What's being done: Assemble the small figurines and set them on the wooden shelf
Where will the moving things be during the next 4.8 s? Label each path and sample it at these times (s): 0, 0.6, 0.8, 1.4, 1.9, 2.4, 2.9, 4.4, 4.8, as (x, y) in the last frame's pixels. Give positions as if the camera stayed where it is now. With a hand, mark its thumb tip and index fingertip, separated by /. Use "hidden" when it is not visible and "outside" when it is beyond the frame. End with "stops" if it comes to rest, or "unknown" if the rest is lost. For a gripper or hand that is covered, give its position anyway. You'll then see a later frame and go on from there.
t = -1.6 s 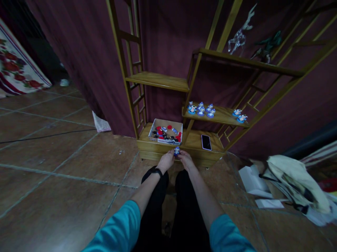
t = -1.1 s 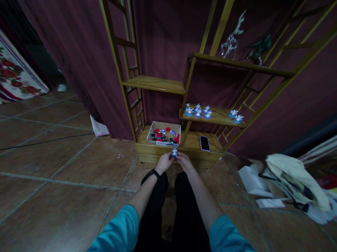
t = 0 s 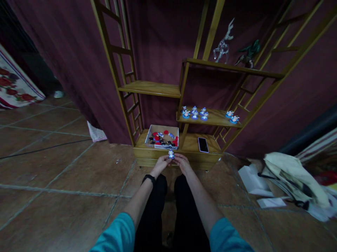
left hand: (174, 159)/(175, 158) (173, 158)/(174, 158) (170, 157)/(173, 159) (169, 155)/(172, 159) (169, 154)/(172, 160) (168, 154)/(172, 159) (168, 154)/(171, 158) (172, 160)/(170, 158) (172, 160)/(171, 157)

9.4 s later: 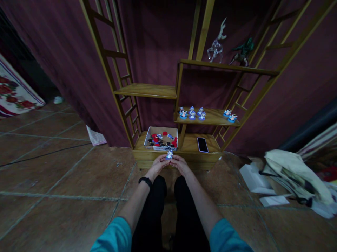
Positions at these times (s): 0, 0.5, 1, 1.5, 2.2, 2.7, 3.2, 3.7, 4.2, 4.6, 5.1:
small white and purple figurine: (169, 155) (169, 155) (169, 156) (169, 157) (171, 158) (174, 157) (176, 158) (176, 158) (173, 157) stops
left hand: (170, 161)/(169, 157) (170, 161)/(169, 156) (171, 163)/(168, 157) (171, 163)/(168, 158) (170, 163)/(172, 155) (170, 164)/(174, 155) (170, 164)/(176, 156) (170, 165)/(176, 157) (171, 163)/(174, 157) (172, 163)/(172, 160) (172, 164)/(172, 160)

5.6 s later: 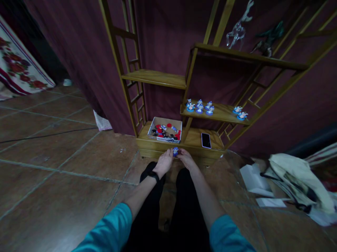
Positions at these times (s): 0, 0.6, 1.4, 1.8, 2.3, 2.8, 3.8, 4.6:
right hand: (177, 156)/(176, 151) (178, 157)/(178, 151) (177, 156)/(177, 151) (174, 154)/(175, 150) (173, 153)/(174, 150) (173, 153)/(174, 150) (172, 150)/(173, 151) (173, 150)/(173, 150)

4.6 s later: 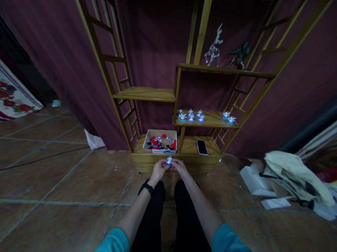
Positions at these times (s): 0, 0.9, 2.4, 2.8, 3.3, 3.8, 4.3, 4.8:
right hand: (170, 162)/(170, 162) (172, 162)/(172, 162) (173, 162)/(173, 161) (173, 162)/(173, 161) (173, 162)/(174, 161) (173, 165)/(173, 161) (172, 171)/(171, 165) (172, 173)/(171, 166)

